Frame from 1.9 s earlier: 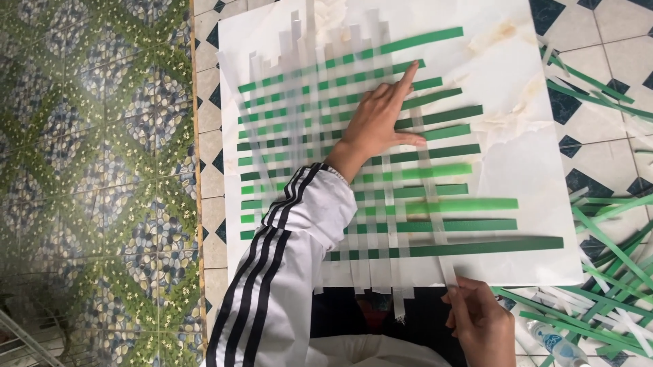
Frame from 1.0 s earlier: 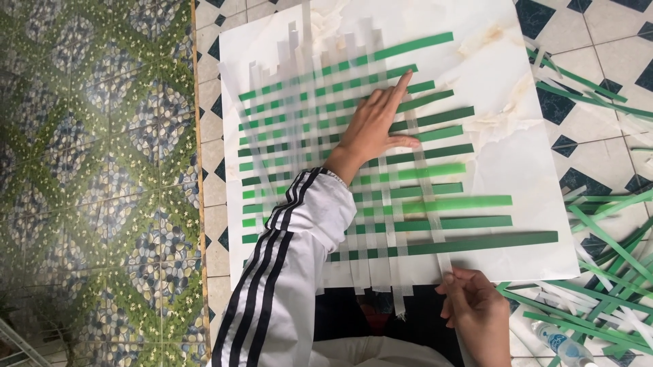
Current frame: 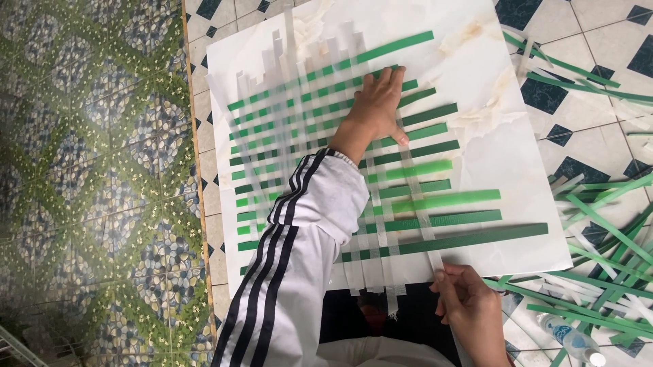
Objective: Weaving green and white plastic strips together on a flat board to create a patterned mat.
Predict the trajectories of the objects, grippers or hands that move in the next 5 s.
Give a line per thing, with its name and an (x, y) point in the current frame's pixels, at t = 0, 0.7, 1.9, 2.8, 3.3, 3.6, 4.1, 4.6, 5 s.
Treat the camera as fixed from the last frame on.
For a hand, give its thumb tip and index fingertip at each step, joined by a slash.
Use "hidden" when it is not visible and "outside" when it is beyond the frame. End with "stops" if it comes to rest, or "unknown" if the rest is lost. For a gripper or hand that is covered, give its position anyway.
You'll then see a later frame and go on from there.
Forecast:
left hand: (405, 145)/(402, 68) (405, 146)/(404, 72) (410, 149)/(393, 79) (408, 150)/(396, 89) (411, 145)/(396, 76) (411, 145)/(398, 79) (408, 146)/(407, 79) (408, 147)/(406, 83) (408, 148)/(404, 87)
right hand: (441, 276)/(438, 276) (441, 276)/(438, 276) (442, 279)/(445, 289) (441, 278)/(443, 284) stops

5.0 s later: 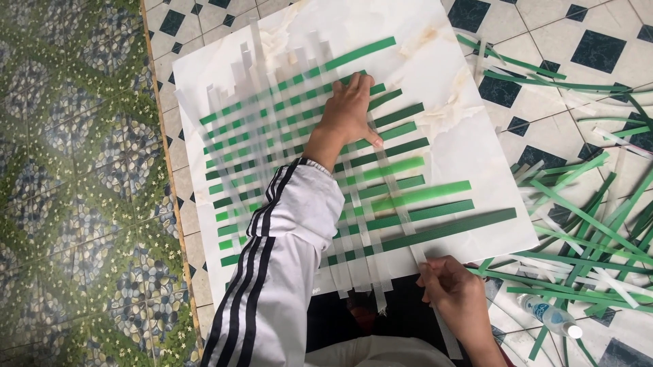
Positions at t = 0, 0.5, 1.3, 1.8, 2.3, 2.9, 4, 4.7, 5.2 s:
translucent white plastic strip: (402, 209) (402, 211) (400, 210) (397, 207) (396, 206) (393, 205) (383, 169) stops
left hand: (381, 148)/(371, 90) (379, 147)/(372, 85) (380, 145)/(355, 89) (364, 134)/(344, 104) (373, 142)/(352, 97) (371, 140)/(347, 94) (382, 80)/(348, 19) (376, 81)/(345, 9) (379, 85)/(348, 4)
right hand: (423, 269)/(422, 273) (421, 267)/(419, 274) (426, 270)/(422, 286) (420, 267)/(414, 281) (420, 263)/(410, 269) (417, 263)/(406, 269) (414, 254)/(409, 266) (412, 252)/(410, 265) (410, 250)/(410, 269)

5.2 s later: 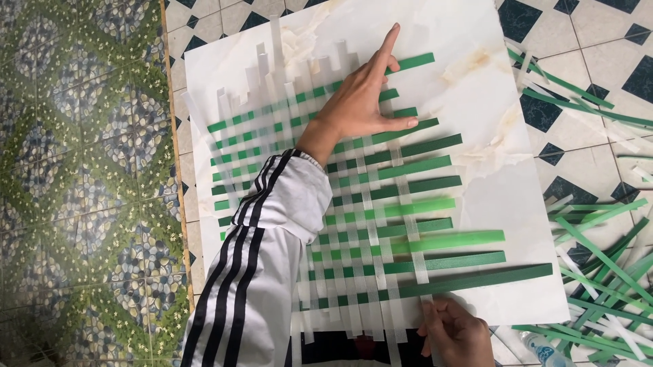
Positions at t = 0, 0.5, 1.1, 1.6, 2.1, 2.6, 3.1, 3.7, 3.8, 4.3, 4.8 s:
translucent white plastic strip: (406, 204) (406, 201) (405, 201) (403, 200) (402, 201) (402, 197) (399, 192) (390, 200) (387, 201) (385, 205) (382, 200)
left hand: (417, 123)/(394, 27) (421, 62)/(403, 19) (413, 37)/(396, 15) (403, 31)/(389, 14) (408, 43)/(389, 19) (406, 43)/(388, 21) (380, 53)/(379, 24) (380, 264)/(348, 200) (378, 265)/(347, 203) stops
right hand: (427, 307)/(423, 327) (427, 309)/(423, 323) (428, 307)/(422, 318) (424, 304)/(420, 317) (427, 307)/(422, 314) (430, 317)/(425, 329) (430, 306)/(425, 314) (424, 322)/(424, 302) (422, 317)/(421, 299) (418, 316)/(423, 305) (408, 310)/(414, 299)

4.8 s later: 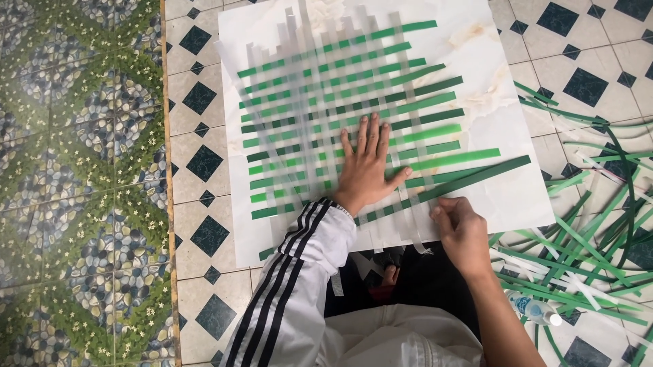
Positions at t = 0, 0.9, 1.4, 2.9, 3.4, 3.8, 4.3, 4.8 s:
translucent white plastic strip: (415, 120) (417, 120) (408, 117) (396, 129) stops
translucent white plastic strip: (299, 112) (299, 112) (299, 112) (299, 112) (299, 112) (299, 112) (299, 112) (296, 133)
left hand: (411, 170)/(386, 124) (412, 172)/(388, 123) (412, 172)/(390, 124) (298, 260)/(296, 197) (301, 246)/(298, 194) (298, 232)/(302, 193) (296, 230)/(321, 213) (284, 216)/(312, 209)
right hand: (439, 210)/(441, 204) (434, 123)/(436, 115) (422, 113)/(425, 115) (448, 213)/(434, 180) (446, 209)/(430, 168) stops

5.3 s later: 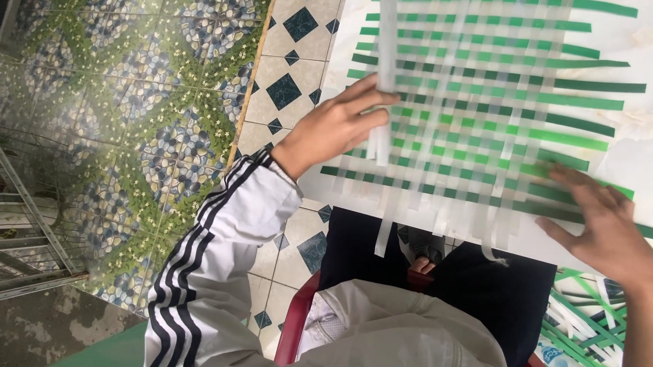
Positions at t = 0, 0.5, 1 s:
translucent white plastic strip: (387, 51) (608, 66) (650, 98)
left hand: (373, 128)/(381, 129) (505, 205)/(544, 162) (367, 183)/(383, 141)
right hand: (540, 221)/(549, 174) (551, 132)/(523, 135) (587, 199)/(619, 164)

